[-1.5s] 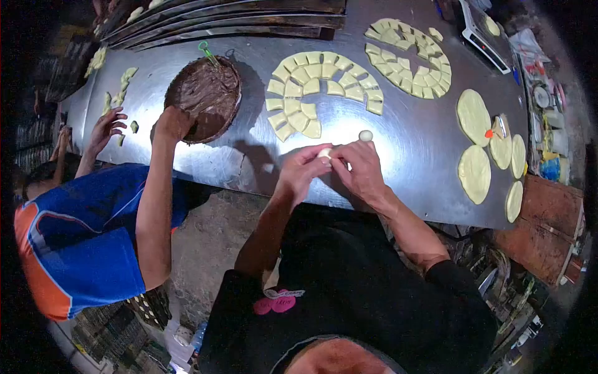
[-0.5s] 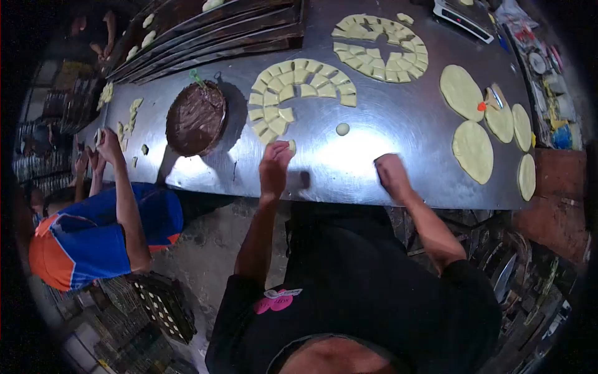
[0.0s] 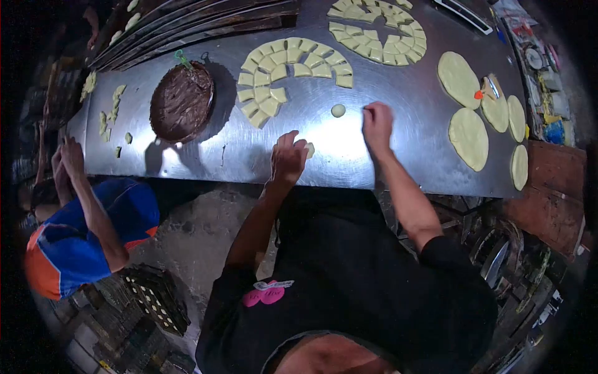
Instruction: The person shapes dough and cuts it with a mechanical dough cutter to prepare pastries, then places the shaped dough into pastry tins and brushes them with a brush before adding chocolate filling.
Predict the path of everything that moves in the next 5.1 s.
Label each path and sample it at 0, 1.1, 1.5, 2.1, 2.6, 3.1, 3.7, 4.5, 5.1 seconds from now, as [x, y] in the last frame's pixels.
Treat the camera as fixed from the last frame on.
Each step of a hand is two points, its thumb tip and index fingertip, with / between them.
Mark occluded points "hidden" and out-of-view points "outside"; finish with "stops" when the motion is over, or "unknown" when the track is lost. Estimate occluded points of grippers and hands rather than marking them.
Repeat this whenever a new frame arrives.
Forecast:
small dough piece: [308, 150] [301, 142] [217, 116] [193, 120] [228, 125] [252, 140] [249, 137] hidden hidden
small dough piece: [258, 119] [258, 119] [258, 119] [258, 119] [258, 119] [258, 119] [258, 119] [258, 116] [266, 141]
left hand: [306, 148]/[302, 141] [289, 138]/[294, 132] [235, 153]/[227, 139] [202, 170]/[202, 163] [213, 139]/[216, 134] [243, 140]/[246, 129] [247, 137]/[251, 126] [258, 121]/[256, 112] [264, 135]/[265, 128]
right hand: [367, 111]/[368, 109] [308, 139]/[304, 132] [215, 121]/[211, 100] [196, 116]/[185, 121] [233, 127]/[222, 114] [249, 132]/[253, 126] [255, 138]/[251, 132] [367, 156]/[365, 153] [361, 136]/[362, 128]

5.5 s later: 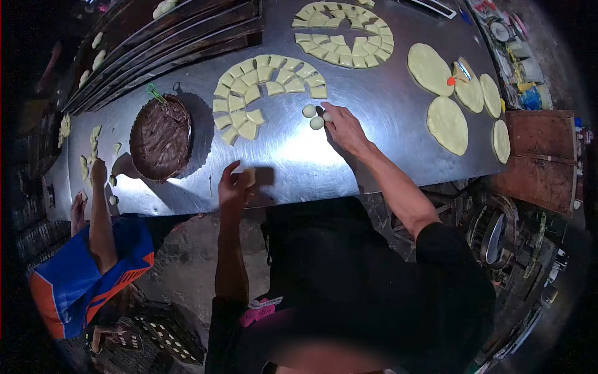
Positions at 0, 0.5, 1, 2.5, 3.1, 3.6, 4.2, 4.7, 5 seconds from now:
small dough piece: [249, 177] [298, 160] [211, 156] [263, 179] [223, 180] [340, 148] hidden hidden hidden
left hand: [247, 174]/[240, 163] [290, 160]/[288, 152] [232, 174]/[221, 163] [256, 178]/[252, 167] [227, 176]/[233, 164] [325, 172]/[319, 155] [280, 191]/[278, 183] [286, 177]/[286, 167] [280, 154]/[279, 146]
right hand: [329, 120]/[328, 102] [305, 157]/[303, 153] [216, 155]/[215, 134] [273, 175]/[271, 167] [231, 172]/[229, 166] [343, 152]/[345, 150] [368, 137]/[370, 135] [350, 146]/[349, 143] [353, 127]/[354, 124]

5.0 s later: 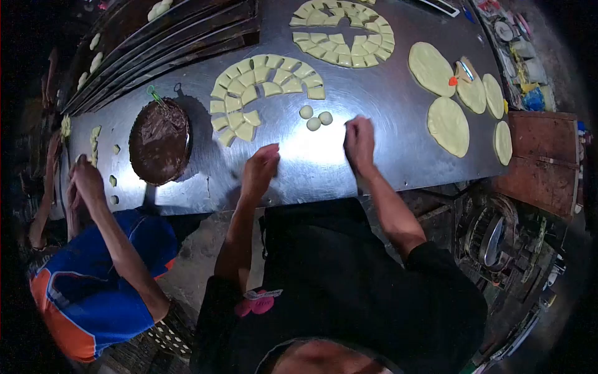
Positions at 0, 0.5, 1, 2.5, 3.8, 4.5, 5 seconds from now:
small dough ball: [306, 111] [309, 112] [313, 114] [284, 120] hidden hidden hidden
small dough ball: [313, 123] [313, 124] [315, 124] [291, 133] hidden hidden hidden
small dough piece: [325, 118] [324, 119] [324, 120] [300, 128] hidden hidden hidden
small dough piece: hidden [318, 101] [321, 109] [281, 114] hidden hidden hidden
left hand: [276, 157]/[275, 148] [312, 115]/[310, 95] [316, 125]/[308, 92] [228, 204]/[224, 192] [288, 208]/[293, 205] [461, 244]/[457, 243] [517, 253]/[517, 253]
right hand: [350, 129]/[351, 126] [317, 104]/[315, 87] [332, 122]/[316, 97] [276, 122]/[274, 117] [346, 249]/[350, 244] [472, 299]/[477, 295] unknown

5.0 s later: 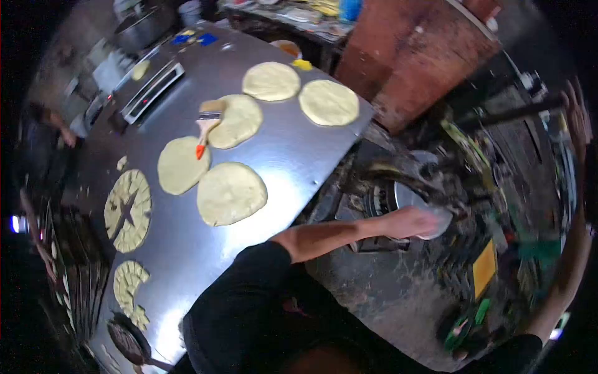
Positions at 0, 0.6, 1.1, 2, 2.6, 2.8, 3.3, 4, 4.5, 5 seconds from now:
dough cutter's long metal lever: [523, 110] [539, 254] [471, 325] [476, 306] [466, 308] [461, 312] [501, 229] [515, 119] [515, 119] hidden
round metal cutter pan with handle: [381, 201] [381, 201] [381, 201] [381, 201] [381, 201] [381, 201] [381, 201] [371, 224] [362, 264] [381, 308]
round of segmented dough: hidden hidden hidden hidden hidden hidden hidden hidden [381, 276] [393, 321]
left hand: [433, 230]/[439, 221] [521, 320]/[536, 302] [406, 338]/[407, 338] [395, 325]/[395, 321] [390, 318]/[391, 314] [394, 319]/[397, 318] [533, 317]/[542, 308] [449, 199]/[447, 191] [372, 235]/[369, 240] [417, 267]/[410, 278]

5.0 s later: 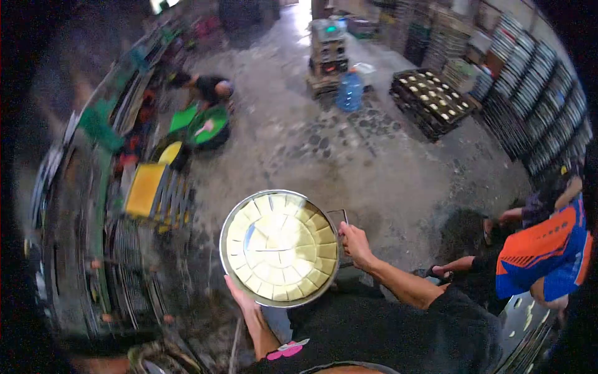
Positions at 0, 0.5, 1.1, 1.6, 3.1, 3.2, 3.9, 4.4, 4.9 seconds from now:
round metal cutter pan with handle: [280, 248] [277, 254] [288, 261] [263, 261] [96, 149] [438, 327] stops
round of segmented dough: [281, 248] [268, 261] [271, 266] [224, 251] hidden hidden hidden hidden hidden
clump of dough pieces: hidden hidden outside outside outside outside [347, 282] [381, 286] [473, 258]
left hand: [225, 276]/[237, 261] [224, 237]/[239, 234] [248, 221]/[265, 226] [256, 222]/[266, 242] [184, 61]/[186, 59] [284, 54]/[291, 52] [296, 111]/[301, 111] [305, 114]/[310, 115] [298, 110]/[303, 111]
right hand: [343, 223]/[337, 236] [315, 285]/[313, 284] [286, 316]/[287, 313] [157, 266]/[165, 266] [105, 109]/[101, 114] [353, 253]/[363, 266] [341, 260]/[360, 276] [375, 268]/[385, 273] [469, 289]/[490, 288]

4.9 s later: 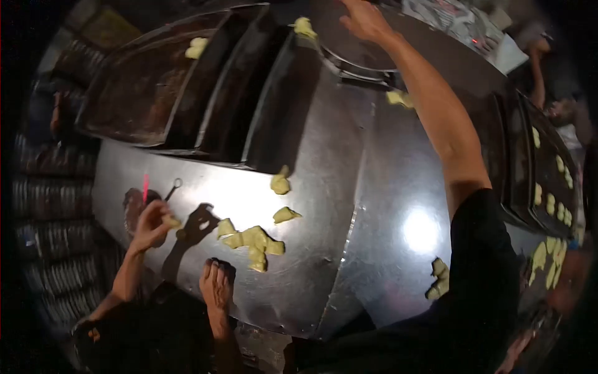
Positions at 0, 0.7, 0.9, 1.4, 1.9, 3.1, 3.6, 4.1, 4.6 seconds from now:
strip of dough pieces: [400, 98] [391, 96] [410, 123] [318, 12] [292, 23] [292, 23] [292, 23] hidden hidden
wedge-shaped dough piece: [286, 215] [286, 215] [286, 215] [286, 215] [286, 215] [285, 210] [239, 195] stops
left hand: [216, 264]/[215, 257] [160, 263]/[155, 257] [152, 267]/[148, 259] [139, 232]/[135, 229] [146, 270]/[143, 263] [207, 287]/[204, 277] [213, 281]/[209, 274] [194, 240]/[196, 227] [226, 290]/[225, 279]
right hand: [348, 18]/[342, 2] [397, 101]/[398, 90] [415, 122]/[412, 114] [318, 7]/outside [355, 50]/[363, 47] [270, 220]/[271, 208] [352, 59]/[357, 51] [349, 81]/[356, 77] [353, 54]/[355, 46]

